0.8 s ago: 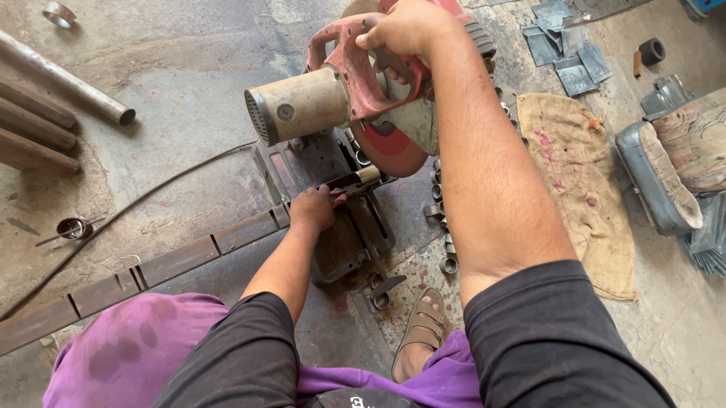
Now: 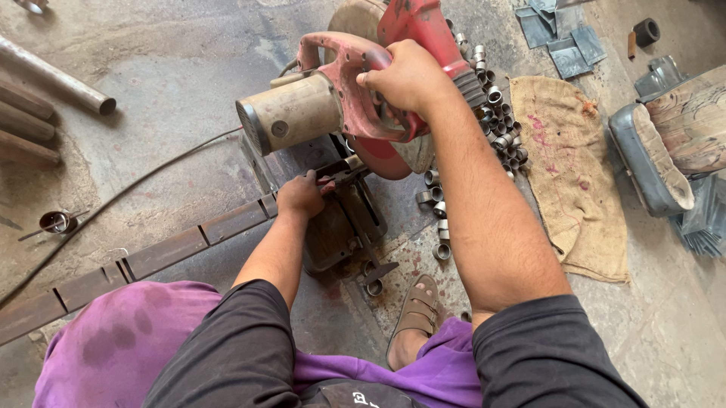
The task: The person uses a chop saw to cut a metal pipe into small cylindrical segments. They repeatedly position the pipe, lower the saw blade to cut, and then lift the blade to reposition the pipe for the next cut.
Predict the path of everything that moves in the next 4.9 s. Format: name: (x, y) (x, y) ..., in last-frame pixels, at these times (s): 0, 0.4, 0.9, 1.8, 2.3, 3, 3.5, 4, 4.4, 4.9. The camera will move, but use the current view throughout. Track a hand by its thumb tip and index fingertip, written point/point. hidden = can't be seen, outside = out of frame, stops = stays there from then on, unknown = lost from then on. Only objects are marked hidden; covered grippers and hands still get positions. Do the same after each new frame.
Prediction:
red chop saw: (357, 100) (358, 103) (364, 107) (365, 106) (366, 107) stops
left hand: (334, 185)/(311, 183) (334, 186)/(312, 182) (333, 185)/(312, 182) (326, 189)/(310, 182) (332, 185)/(310, 181) (329, 186)/(309, 181) (329, 185)/(310, 182) (325, 182)/(311, 178) (314, 186)/(309, 179) (314, 185)/(307, 178)
right hand: (363, 84)/(373, 84) (364, 90)/(372, 91) (365, 94)/(373, 94) (366, 96)/(377, 98) (367, 97)/(379, 98) (369, 104)/(379, 104) (369, 109)/(382, 107) (372, 114)/(385, 107) (373, 116)/(387, 109) (376, 118)/(390, 111)

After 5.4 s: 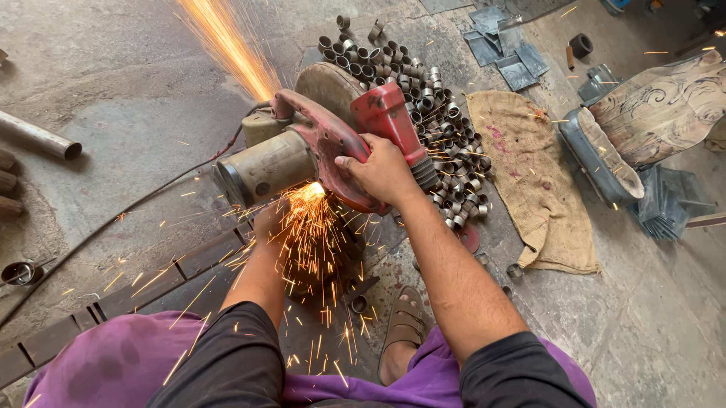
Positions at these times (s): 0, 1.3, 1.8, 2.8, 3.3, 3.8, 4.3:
red chop saw: (329, 151) (330, 155) (329, 158) (314, 113) (314, 106) stops
red-handled pliers: hidden hidden hidden (300, 202) (301, 190) (341, 219) (373, 223)
short metal pipe piece: (316, 190) hidden hidden (324, 182) (332, 178) (363, 207) (396, 213)
left hand: (289, 213)/(281, 207) (296, 212)/(283, 208) (299, 211)/(286, 208) (305, 207)/(282, 204) (300, 197)/(282, 193) (336, 226)/(330, 215) (362, 242)/(362, 226)
right hand: (338, 161)/(350, 146) (339, 174)/(351, 154) (338, 177)/(350, 157) (309, 85)/(325, 82) (308, 73)/(327, 67) (306, 68)/(320, 59) (303, 65)/(310, 66)

